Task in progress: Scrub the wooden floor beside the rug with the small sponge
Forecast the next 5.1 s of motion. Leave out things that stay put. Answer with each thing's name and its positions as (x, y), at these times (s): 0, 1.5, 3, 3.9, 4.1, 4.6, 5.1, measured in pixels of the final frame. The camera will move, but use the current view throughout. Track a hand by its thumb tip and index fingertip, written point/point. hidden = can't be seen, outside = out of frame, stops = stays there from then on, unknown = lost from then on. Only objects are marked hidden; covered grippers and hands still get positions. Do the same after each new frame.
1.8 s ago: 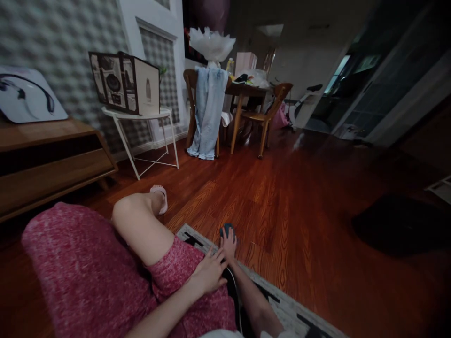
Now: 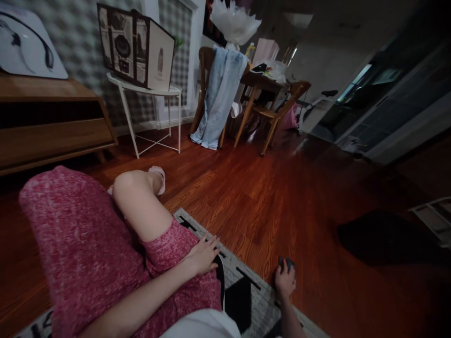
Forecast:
small dark blue sponge: (287, 265) (285, 270) (250, 242) (287, 275) (270, 262) (220, 226) (284, 263)
right hand: (279, 266)/(283, 260) (276, 267)/(283, 262) (242, 244)/(246, 237) (278, 273)/(284, 266) (261, 260)/(268, 255) (217, 233)/(215, 224) (277, 264)/(280, 257)

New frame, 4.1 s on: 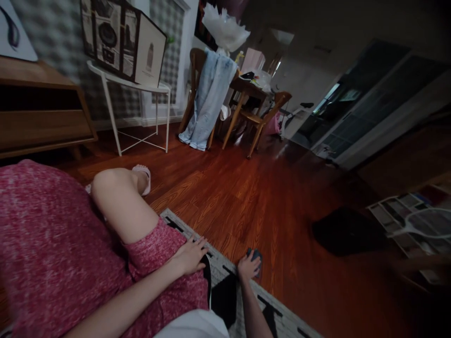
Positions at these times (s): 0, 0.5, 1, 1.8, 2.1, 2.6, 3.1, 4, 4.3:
small dark blue sponge: (254, 258) (208, 225) (267, 257) (217, 228) (271, 259) (272, 255) (208, 200) (256, 237) (269, 251)
right hand: (246, 257)/(253, 251) (205, 232)/(203, 224) (261, 259)/(263, 253) (216, 236)/(214, 227) (265, 261)/(269, 255) (264, 249)/(271, 247) (203, 203)/(205, 197) (252, 242)/(253, 235) (262, 252)/(267, 247)

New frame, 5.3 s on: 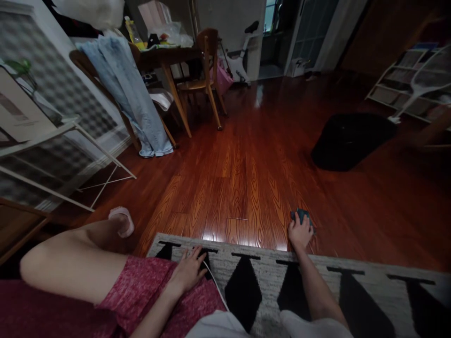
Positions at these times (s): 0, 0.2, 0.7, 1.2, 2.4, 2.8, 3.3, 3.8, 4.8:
small dark blue sponge: (302, 218) (301, 218) (302, 219) (299, 223) (266, 217) (300, 216) (368, 224) (269, 175) (277, 201)
left hand: (205, 270)/(206, 255) (212, 268)/(213, 253) (219, 267)/(220, 254) (224, 272)/(224, 258) (225, 270)/(229, 249) (242, 253)/(246, 229) (250, 244)/(245, 215) (250, 246)/(240, 214) (250, 243)/(240, 211)
right hand: (292, 223)/(296, 213) (293, 223)/(297, 213) (292, 223)/(296, 214) (289, 227)/(295, 217) (260, 225)/(261, 213) (297, 222)/(298, 214) (351, 219)/(362, 219) (264, 179)/(267, 174) (274, 210)/(274, 201)

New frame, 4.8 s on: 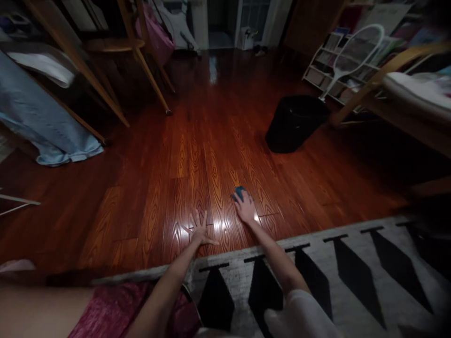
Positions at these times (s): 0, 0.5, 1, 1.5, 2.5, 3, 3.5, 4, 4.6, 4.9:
small dark blue sponge: (240, 193) (313, 211) (263, 214) (235, 217) (217, 222) (189, 227) (216, 212) (179, 230) (228, 218) (191, 231)
right hand: (238, 203)/(237, 194) (302, 211)/(307, 206) (253, 218)/(260, 209) (225, 224)/(230, 212) (215, 230)/(214, 217) (185, 237)/(187, 222) (213, 220)/(215, 207) (177, 239)/(178, 224) (225, 225)/(230, 211) (186, 241)/(189, 225)

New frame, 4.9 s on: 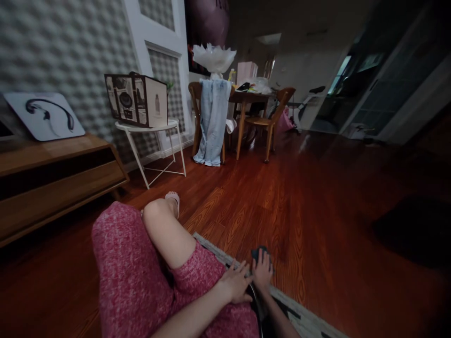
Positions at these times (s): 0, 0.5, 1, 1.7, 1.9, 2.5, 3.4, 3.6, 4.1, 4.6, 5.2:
small dark blue sponge: (261, 255) (289, 255) (283, 268) (309, 272) (322, 289) (244, 246) (241, 244) (243, 243) (320, 290) (236, 244) (325, 293)
right hand: (255, 259)/(260, 250) (284, 259)/(288, 251) (272, 267)/(281, 260) (304, 277)/(307, 268) (311, 288)/(321, 281) (245, 255)/(243, 244) (239, 251)/(239, 240) (245, 251)/(242, 241) (308, 285)/(320, 279) (237, 254)/(233, 243) (314, 291)/(325, 285)

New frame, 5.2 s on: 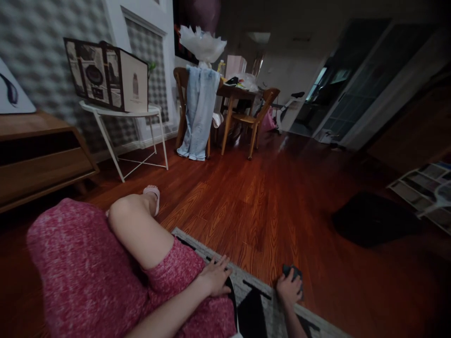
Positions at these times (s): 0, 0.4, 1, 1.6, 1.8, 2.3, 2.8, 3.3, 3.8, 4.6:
small dark blue sponge: (293, 275) (236, 245) (289, 272) (222, 240) (236, 243) (289, 278) (221, 239) (301, 281) (225, 241) (293, 280)
right hand: (284, 275)/(293, 268) (228, 249)/(233, 239) (283, 275)/(288, 267) (221, 248)/(221, 237) (236, 252)/(235, 242) (280, 276)/(288, 269) (223, 248)/(220, 237) (294, 281)/(301, 274) (224, 249)/(224, 238) (284, 279)/(292, 272)

